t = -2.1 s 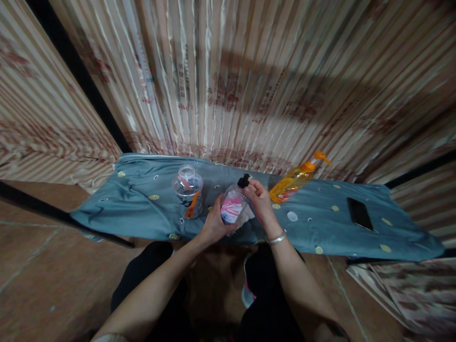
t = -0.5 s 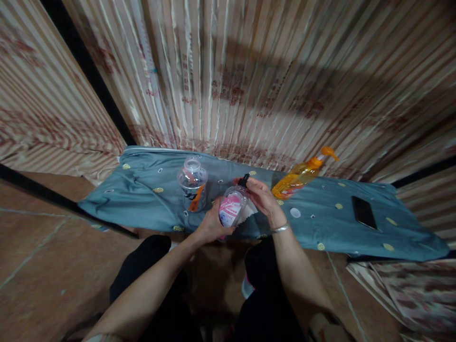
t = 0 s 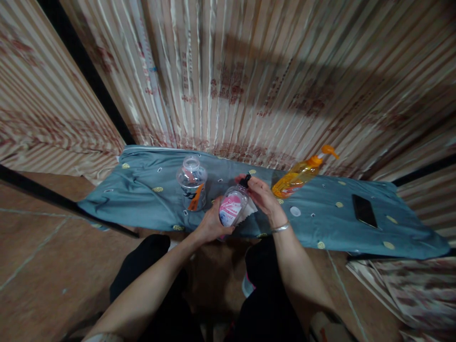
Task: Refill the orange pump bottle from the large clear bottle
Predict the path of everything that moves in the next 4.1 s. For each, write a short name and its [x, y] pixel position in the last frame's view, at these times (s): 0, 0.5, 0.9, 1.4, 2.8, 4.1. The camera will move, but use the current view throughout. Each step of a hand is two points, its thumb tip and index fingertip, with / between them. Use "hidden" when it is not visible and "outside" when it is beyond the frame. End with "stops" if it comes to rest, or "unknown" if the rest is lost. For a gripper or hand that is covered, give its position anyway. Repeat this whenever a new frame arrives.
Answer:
small black bottle cap: [245, 180] [247, 181] [247, 181] [247, 182] [281, 202] hidden
right hand: [245, 182]/[240, 179] [246, 182]/[243, 181] [246, 185]/[241, 179] [248, 184]/[244, 181] [276, 207]/[276, 205] unknown

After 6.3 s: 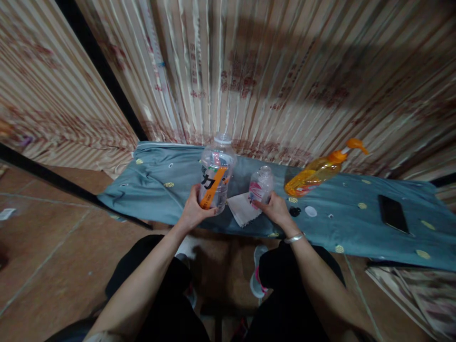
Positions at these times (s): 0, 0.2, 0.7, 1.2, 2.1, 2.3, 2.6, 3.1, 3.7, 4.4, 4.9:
large clear bottle with orange-striped label: [216, 177] [211, 171] [215, 160] [209, 161] [206, 177] [207, 179] [209, 183] [212, 185] [210, 183] [207, 181] [207, 181]
left hand: [218, 208]/[204, 187] [217, 206]/[206, 188] [212, 198]/[210, 178] [198, 194]/[200, 179] [181, 190]/[189, 180] [179, 188]/[190, 182] [178, 188]/[189, 186] [181, 188]/[190, 189] [180, 187]/[187, 187] [178, 188]/[180, 171] [176, 190]/[175, 175]

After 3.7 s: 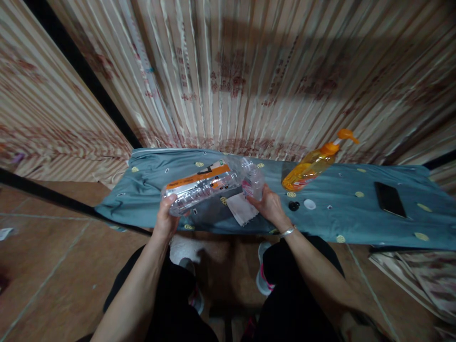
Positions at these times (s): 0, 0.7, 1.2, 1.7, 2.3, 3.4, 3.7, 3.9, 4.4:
left hand: [176, 193]/[184, 191] [174, 194]/[175, 176] [173, 196]/[171, 181] [177, 198]/[173, 181] [182, 200]/[176, 182] [192, 210]/[177, 183] [193, 210]/[177, 182] [193, 210]/[176, 182] [191, 206]/[174, 183]

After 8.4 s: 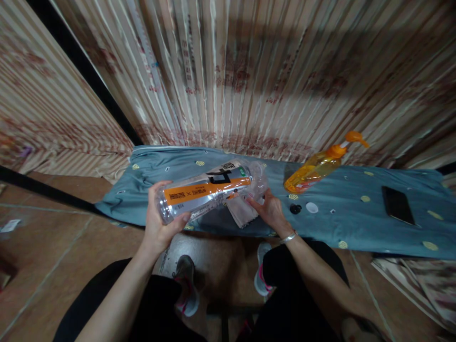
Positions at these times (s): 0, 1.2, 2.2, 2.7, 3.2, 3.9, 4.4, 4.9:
left hand: [192, 212]/[169, 185] [194, 213]/[170, 187] [196, 211]/[173, 184] [200, 211]/[175, 185] stops

